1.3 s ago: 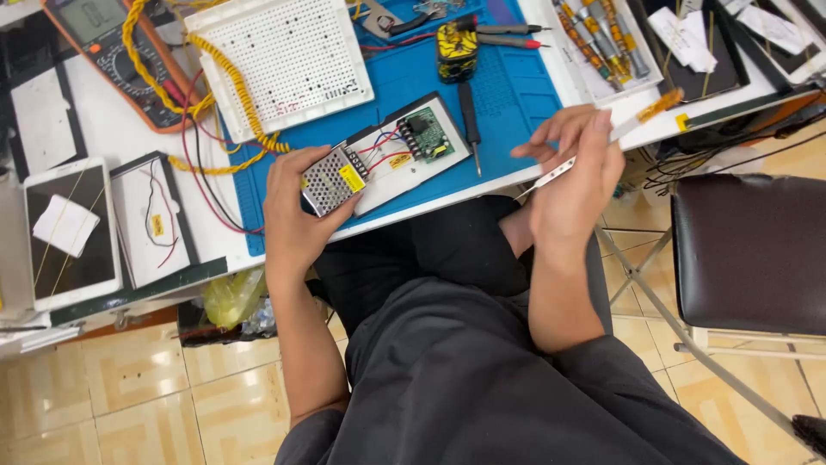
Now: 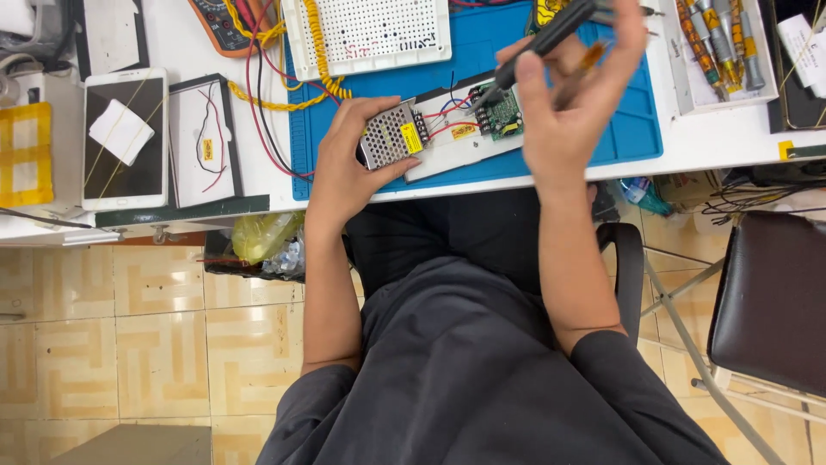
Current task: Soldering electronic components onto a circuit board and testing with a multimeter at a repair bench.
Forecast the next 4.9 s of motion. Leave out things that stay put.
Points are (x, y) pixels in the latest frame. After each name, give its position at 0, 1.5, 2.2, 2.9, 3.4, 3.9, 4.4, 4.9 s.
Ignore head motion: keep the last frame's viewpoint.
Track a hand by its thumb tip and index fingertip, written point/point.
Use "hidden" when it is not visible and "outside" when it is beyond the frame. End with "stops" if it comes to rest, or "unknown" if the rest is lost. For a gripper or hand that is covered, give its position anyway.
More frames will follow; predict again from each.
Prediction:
black-handled screwdriver: (532, 52) (461, 100) (445, 106) (448, 99) (462, 94) (458, 102) (447, 106) (445, 107)
metal tweezers with orange taped end: (577, 74) (468, 113) (483, 132) (473, 139) (474, 140) (481, 134) (473, 137) (473, 144)
right hand: (530, 60)/(601, 11) (462, 68)/(478, 48) (445, 90)/(459, 69) (430, 104)/(455, 67) (444, 93)/(472, 60) (440, 96)/(466, 70) (434, 100)/(457, 71) (435, 107)/(455, 76)

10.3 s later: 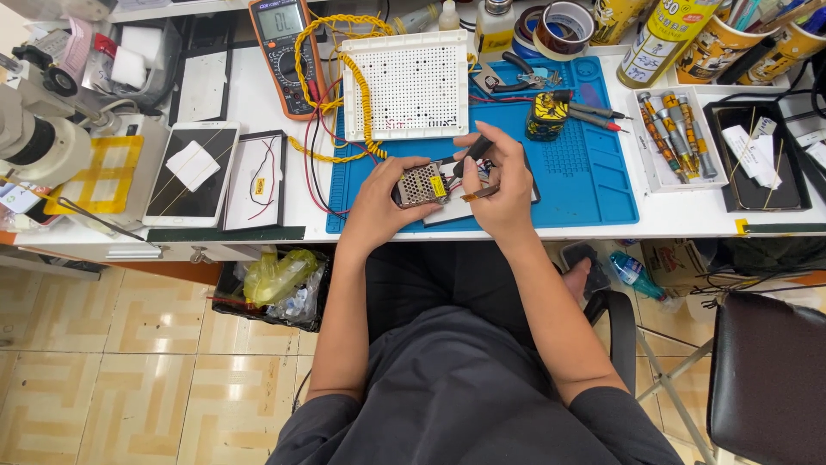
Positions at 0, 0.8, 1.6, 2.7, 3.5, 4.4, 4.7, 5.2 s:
black-handled screwdriver: (470, 156) (464, 159) (475, 154) (577, 181) stops
metal tweezers with orange taped end: (483, 192) (476, 191) (484, 194) (574, 172) (509, 221) (497, 219) stops
right hand: (469, 158)/(479, 125) (455, 161)/(472, 124) (468, 160)/(490, 121) (564, 180)/(569, 149) (495, 203)/(489, 202) (478, 203)/(475, 201) stops

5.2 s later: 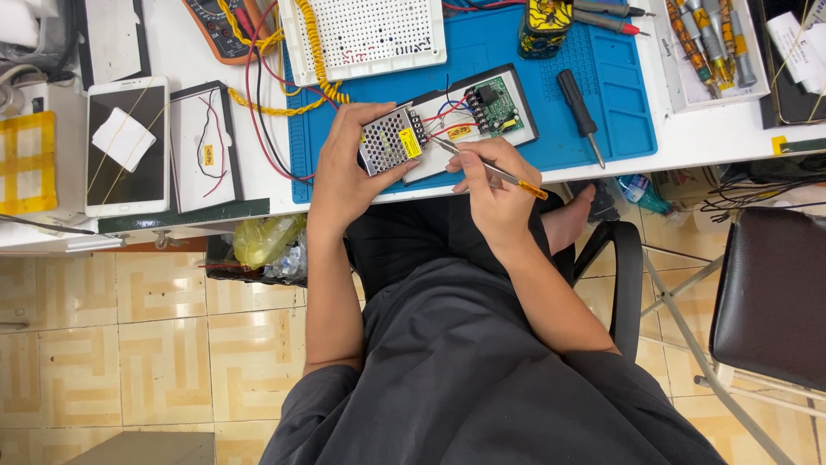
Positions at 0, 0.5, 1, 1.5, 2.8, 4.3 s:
black-handled screwdriver: (581, 115) (581, 115) (581, 115) (580, 110) (446, 102) (440, 105)
metal tweezers with orange taped end: (489, 168) (490, 164) (545, 167) (607, 92) (483, 136) (474, 132)
right hand: (467, 150)/(460, 148) (476, 145)/(469, 142) (570, 147)/(514, 159) (577, 101)/(605, 83) (433, 113)/(459, 73) (433, 104)/(444, 78)

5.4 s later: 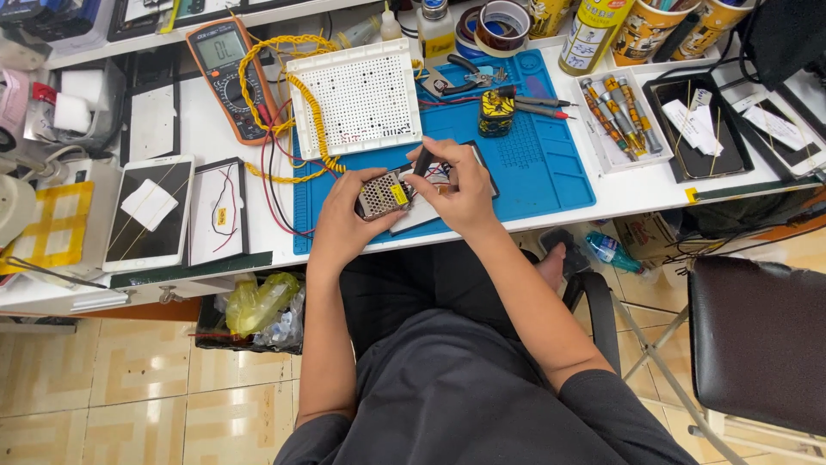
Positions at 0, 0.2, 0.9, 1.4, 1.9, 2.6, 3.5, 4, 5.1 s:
right hand: (407, 173)/(425, 145) (421, 161)/(428, 141) (408, 174)/(417, 145) (414, 169)/(424, 143) (422, 167)/(426, 142) (417, 173)/(422, 146) (428, 165)/(426, 140) (426, 168)/(425, 143) (416, 168)/(421, 138)

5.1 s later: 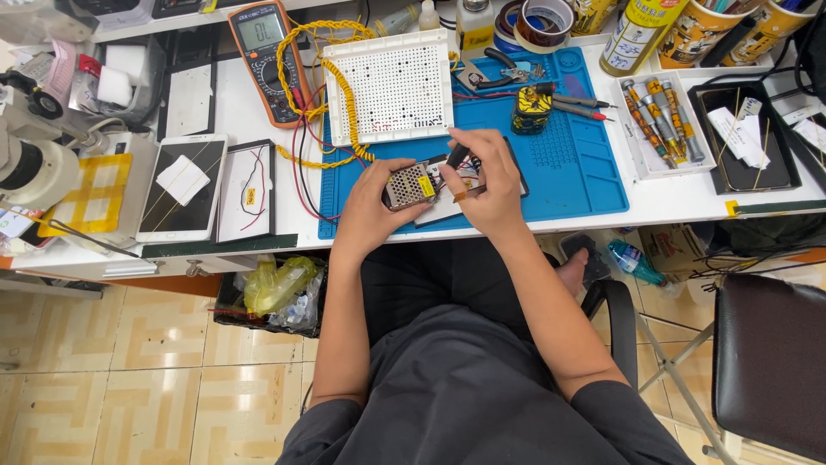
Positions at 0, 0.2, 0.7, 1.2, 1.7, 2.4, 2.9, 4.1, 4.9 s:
right hand: (448, 160)/(457, 129) (459, 159)/(466, 127) (442, 163)/(455, 132) (456, 157)/(462, 126) (458, 162)/(462, 133) (459, 161)/(467, 129) (452, 163)/(466, 132) (451, 165)/(460, 135) (460, 169)/(481, 141)

